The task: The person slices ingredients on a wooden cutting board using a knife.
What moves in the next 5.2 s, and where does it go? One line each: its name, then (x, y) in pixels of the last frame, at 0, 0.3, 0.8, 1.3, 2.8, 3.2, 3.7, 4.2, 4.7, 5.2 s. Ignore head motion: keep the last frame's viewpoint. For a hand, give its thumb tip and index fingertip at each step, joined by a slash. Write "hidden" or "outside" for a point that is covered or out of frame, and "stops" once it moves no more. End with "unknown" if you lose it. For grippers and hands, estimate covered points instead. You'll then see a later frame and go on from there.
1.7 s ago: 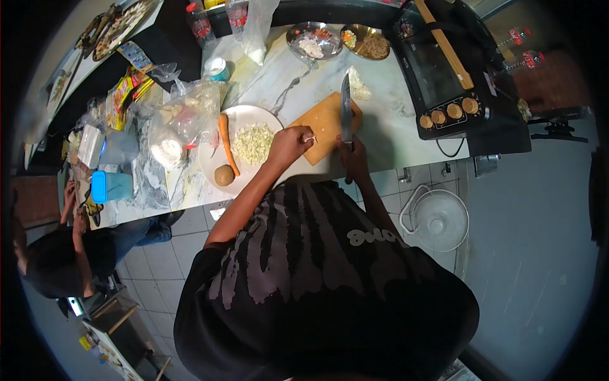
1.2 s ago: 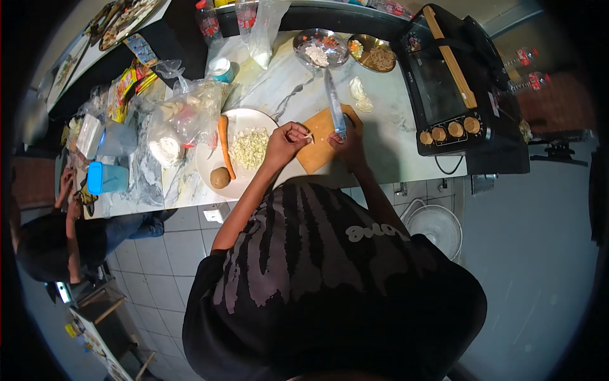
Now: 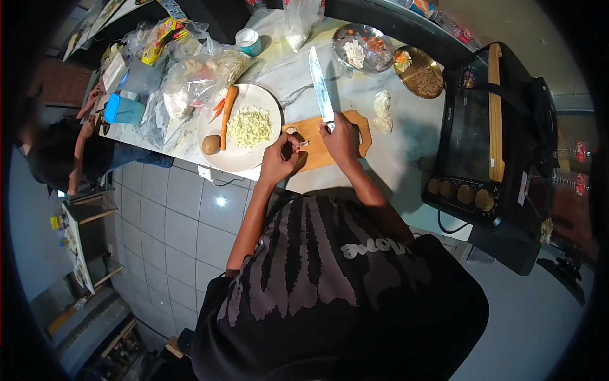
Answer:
large kitchen knife: (324, 102) (318, 106) (312, 104) (246, 115) (327, 120) (329, 113) (333, 132) (341, 153) (345, 152) (340, 149)
pale garlic clove: (303, 144) (300, 141) (299, 141) hidden (312, 142) (321, 136) (316, 137) (316, 136) stops
left hand: (298, 149)/(295, 144) (290, 143)/(294, 135) (294, 139)/(290, 135) (229, 145)/(223, 149) (309, 140)/(305, 138) (318, 137)/(317, 133) (315, 137)/(311, 131) stops
right hand: (322, 122)/(330, 117) (322, 123)/(330, 116) (319, 124)/(325, 116) (251, 136)/(257, 129) (318, 146)/(324, 139) (322, 135)/(331, 130) (340, 151)/(343, 142) (349, 179)/(349, 161) (361, 176)/(357, 159) (362, 168)/(353, 152)

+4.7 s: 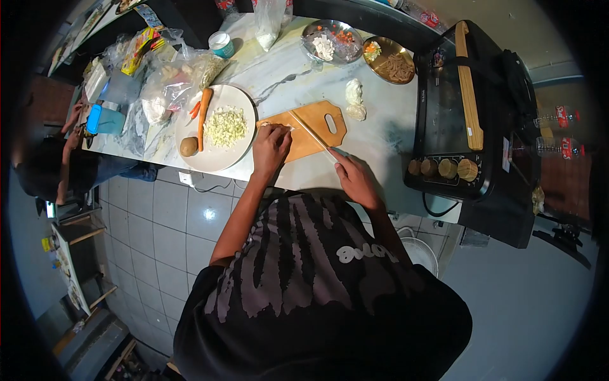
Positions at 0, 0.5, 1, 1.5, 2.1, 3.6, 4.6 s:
large kitchen knife: (320, 141) (314, 138) (315, 136) (313, 141) (310, 133) (308, 145) (296, 145)
right hand: (338, 163)/(332, 147) (339, 155)/(328, 139) (341, 152)/(328, 137) (333, 158)/(322, 141) (329, 147)/(320, 134) (314, 167)/(316, 154) (299, 169)/(301, 153)

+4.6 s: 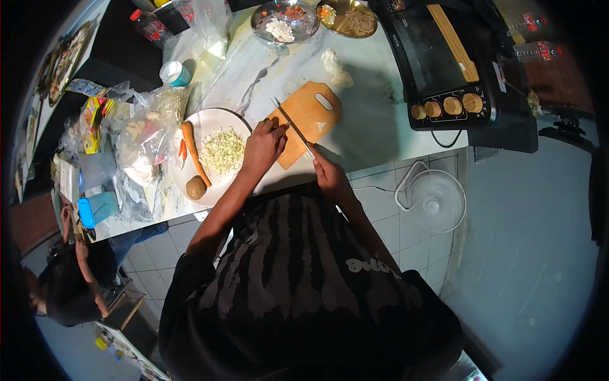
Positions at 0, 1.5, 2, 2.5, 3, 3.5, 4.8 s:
left hand: (283, 135)/(286, 124) (285, 151)/(284, 125) (283, 151)/(282, 126) (281, 154)/(283, 129) stops

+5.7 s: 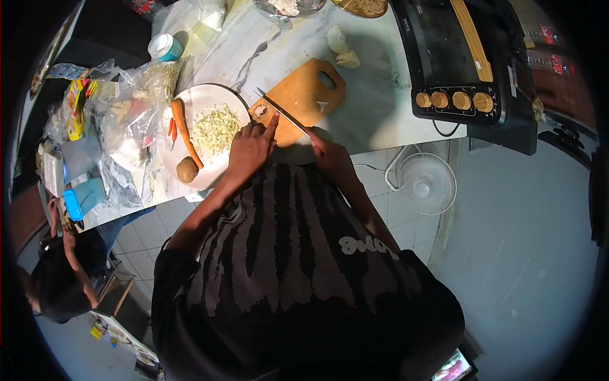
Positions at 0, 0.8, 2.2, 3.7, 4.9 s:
large kitchen knife: (297, 124) (295, 129) (310, 115) (301, 120) (279, 134)
pale garlic clove: (277, 112) (275, 115) (287, 106) (283, 107) (260, 113)
left hand: (271, 140)/(276, 110) (275, 115)/(271, 110) (286, 108)/(283, 103) (283, 108)/(276, 101) (256, 107)/(255, 102)
right hand: (313, 145)/(305, 127) (309, 145)/(304, 135) (325, 136)/(320, 120) (314, 138)/(310, 124) (297, 144)/(289, 123)

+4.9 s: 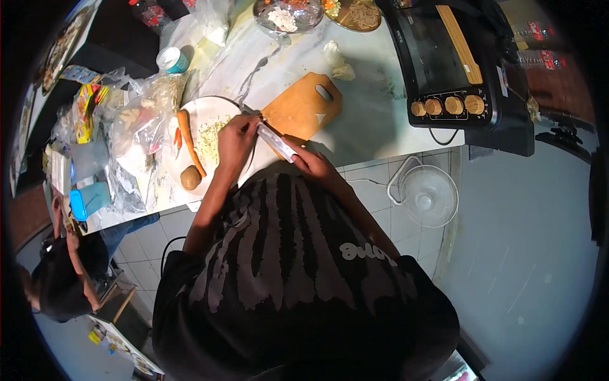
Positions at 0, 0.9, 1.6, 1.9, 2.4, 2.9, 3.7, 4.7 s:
large kitchen knife: (279, 144) (260, 138) (305, 135) (302, 136) (260, 143) (356, 109) (338, 127) (313, 123)
small pale garlic slice: (320, 118) (320, 118) (320, 118) (320, 118) (320, 118) (320, 118) (295, 115) (289, 115)
left hand: (256, 119)/(256, 114) (226, 148)/(221, 143) (285, 122)/(278, 120) (283, 120)/(281, 117) (224, 133)/(218, 131) (302, 124)/(312, 111) (297, 123)/(291, 110) (296, 120)/(292, 113)
right hand: (296, 153)/(288, 134) (285, 155)/(273, 138) (320, 153)/(316, 133) (316, 154)/(311, 134) (284, 156)/(272, 137) (354, 132)/(358, 115) (353, 147)/(350, 127) (340, 150)/(323, 126)

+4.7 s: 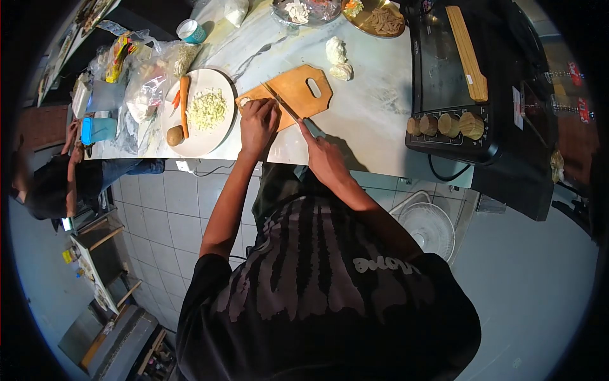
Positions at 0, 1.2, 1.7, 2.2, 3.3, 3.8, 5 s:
large kitchen knife: (292, 113) (286, 112) (281, 109) (283, 109) (283, 109) (286, 113) (296, 109)
small pale garlic slice: (272, 101) (269, 96) (270, 99) (275, 100) (277, 99) (276, 100) (282, 91)
left hand: (275, 107)/(274, 99) (272, 99)/(268, 99) (270, 101)/(269, 99) (272, 101)/(270, 99) (275, 102)/(272, 98) (275, 100)/(274, 96) (281, 91)/(279, 85)
right hand: (314, 148)/(302, 118) (304, 143)/(298, 116) (293, 143)/(291, 115) (289, 140)/(288, 112) (292, 144)/(291, 117) (294, 146)/(297, 122) (303, 135)/(306, 118)

